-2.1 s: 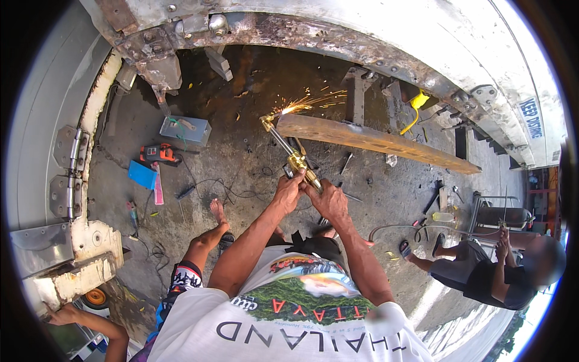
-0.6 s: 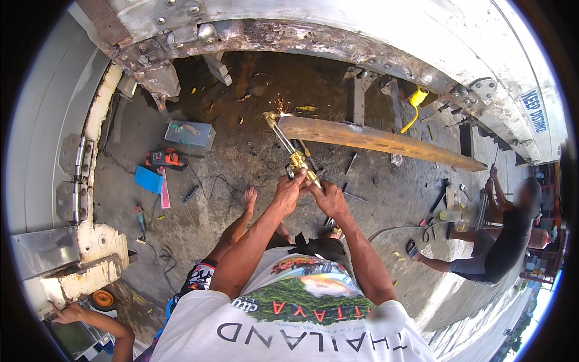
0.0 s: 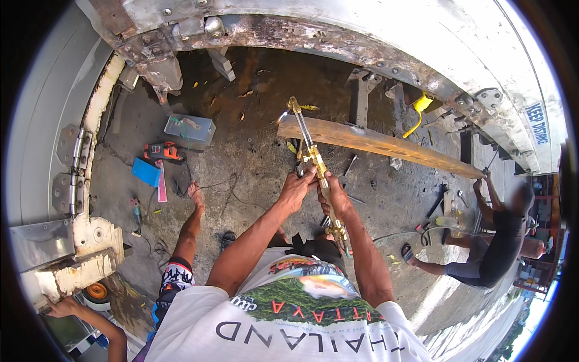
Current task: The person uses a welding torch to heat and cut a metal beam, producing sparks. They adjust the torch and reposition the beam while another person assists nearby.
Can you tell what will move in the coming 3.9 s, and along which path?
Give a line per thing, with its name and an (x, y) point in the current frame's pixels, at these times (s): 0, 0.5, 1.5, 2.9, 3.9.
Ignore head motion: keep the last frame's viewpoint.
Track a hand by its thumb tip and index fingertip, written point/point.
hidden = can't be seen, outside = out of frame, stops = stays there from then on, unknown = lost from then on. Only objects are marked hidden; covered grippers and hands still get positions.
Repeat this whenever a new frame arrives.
brass cutting torch: (318, 165) (317, 165) (317, 164) (387, 211) (464, 268)
small dark lighter: (299, 170) (299, 170) (299, 169) (356, 240) (444, 264)
left hand: (314, 168)/(319, 170) (314, 169)/(317, 170) (314, 168)/(318, 170) (362, 253)/(361, 255) (446, 272)/(442, 270)
right hand: (329, 171)/(320, 192) (328, 171)/(320, 193) (328, 171)/(321, 192) (393, 225)/(376, 239) (459, 274)/(450, 272)

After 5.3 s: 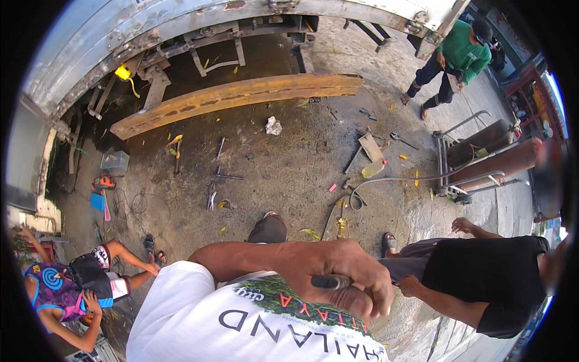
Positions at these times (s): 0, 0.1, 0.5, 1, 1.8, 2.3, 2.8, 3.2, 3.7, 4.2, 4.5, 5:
brass cutting torch: (342, 228) (344, 244) hidden hidden (339, 243) (337, 234) (359, 206) (368, 187) (369, 167) (365, 174) hidden hidden
small dark lighter: (329, 282) (305, 303) (239, 268) (155, 181) (289, 174) (303, 120) (288, 91) (291, 98) (296, 108) (301, 119) (223, 122) hidden
left hand: (366, 316)/(380, 309) (341, 358)/(364, 358) (224, 328)/(261, 341) (122, 197)/(160, 226) (318, 178)/(313, 193) (325, 119)/(318, 131) (303, 91)/(288, 103) (293, 85)/(283, 101) (300, 120)/(298, 126) (313, 117)/(308, 124) (235, 117)/(220, 122) (231, 158)/(233, 164)
right hand: (338, 229)/(330, 235) (340, 231)/(332, 237) (352, 238)/(345, 243) (386, 244)/(381, 248) (351, 259)/(350, 263) (342, 247)/(344, 251) (351, 220)/(351, 224) (361, 197)/(363, 200) (365, 175)/(366, 176) (383, 175)/(382, 170) (383, 164)/(383, 162) (371, 157)/(371, 155)

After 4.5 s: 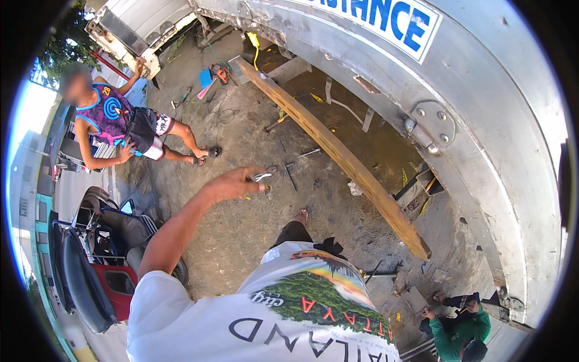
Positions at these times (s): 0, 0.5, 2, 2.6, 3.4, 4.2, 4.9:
brass cutting torch: hidden hidden (338, 289) (347, 285) (350, 281) (363, 249) (377, 261)
left hand: (264, 187)/(265, 171) (261, 191)/(261, 194) (265, 205)/(263, 210) (295, 206)/(287, 205) (266, 200)/(258, 203) (227, 245)/(223, 249) (225, 243)/(221, 245)
right hand: (371, 304)/(374, 303) (369, 292)/(372, 290) (323, 300)/(326, 297) (335, 299)/(338, 296) (331, 292)/(331, 289) (352, 260)/(350, 259) (363, 281)/(362, 271)

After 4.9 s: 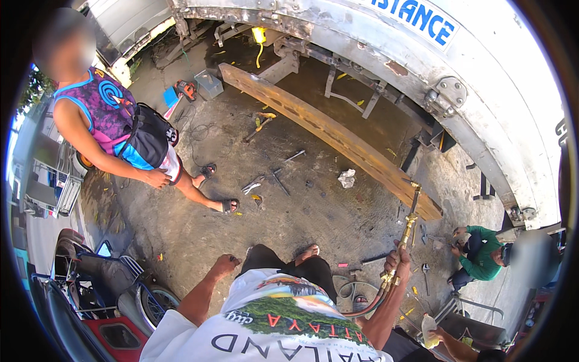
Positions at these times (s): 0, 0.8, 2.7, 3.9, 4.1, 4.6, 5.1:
brass cutting torch: (409, 226) (291, 264) (283, 255) (276, 196) (266, 185) (244, 156) (256, 158)
small dark lighter: hidden hidden (194, 257) (190, 220) (187, 220) (232, 170) (251, 159)
left hand: (240, 262)/(234, 266) (199, 271)/(195, 276) (198, 261)/(196, 266) (190, 224)/(186, 225) (187, 225)/(184, 225) (239, 173)/(243, 173) (254, 162)/(261, 158)
right hand: (404, 248)/(397, 242) (286, 277)/(287, 275) (274, 270)/(276, 272) (278, 219)/(284, 219) (280, 205)/(283, 200) (268, 170)/(271, 165) (253, 172)/(257, 170)

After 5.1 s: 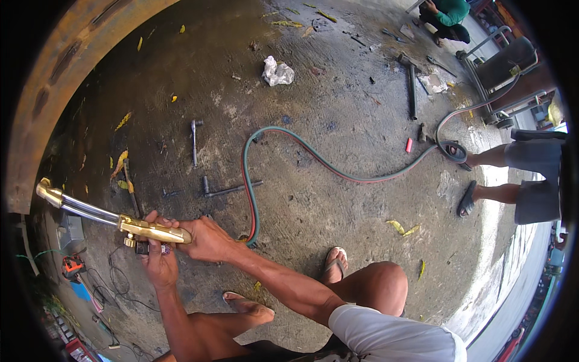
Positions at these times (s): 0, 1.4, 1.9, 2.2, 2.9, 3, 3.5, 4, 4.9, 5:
brass cutting torch: (145, 230) (176, 206) (201, 169) (204, 163) (195, 181) (194, 181) (201, 176) (227, 165) (214, 176) (202, 179)
small dark lighter: (142, 247) (151, 235) (190, 258) (189, 247) (133, 108) (134, 104) (152, 91) (178, 166) (190, 207) (178, 185)
left hand: (149, 240)/(151, 216) (169, 224)/(175, 221) (200, 246)/(200, 242) (202, 239)/(202, 247) (133, 122)/(131, 120) (137, 114)/(133, 113) (166, 91)/(148, 107) (194, 164)/(187, 173) (197, 209)/(190, 211) (182, 189)/(174, 187)
right hand: (179, 248)/(178, 235) (200, 203)/(181, 231) (230, 169)/(198, 192) (231, 171)/(200, 194) (215, 188)/(197, 214) (216, 190)/(198, 215) (222, 185)/(201, 211) (242, 167)/(218, 187) (231, 169)/(210, 190) (220, 177)/(201, 198)

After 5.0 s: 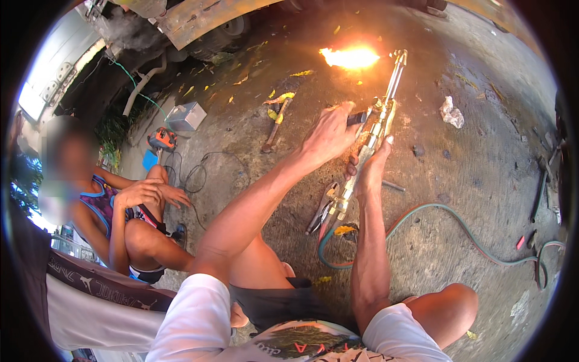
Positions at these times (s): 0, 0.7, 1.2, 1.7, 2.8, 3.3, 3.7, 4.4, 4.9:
brass cutting torch: (376, 132) (324, 112) (290, 101) (274, 88) (267, 77) stops
small dark lighter: (356, 119) (315, 78) (274, 67) (262, 51) (261, 40) (261, 38) (263, 36) stops
left hand: (359, 122)/(349, 118) (320, 82)/(315, 97) (278, 68)/(279, 81) (275, 48)/(268, 66) (277, 39)/(258, 56) (277, 39)/(259, 55) (277, 37)/(259, 54) (276, 39)/(258, 48) (275, 39)/(259, 48)
right hand: (393, 140)/(362, 149) (335, 110)/(316, 134) (298, 94)/(283, 117) (293, 83)/(264, 105) (286, 79)/(244, 94) stops

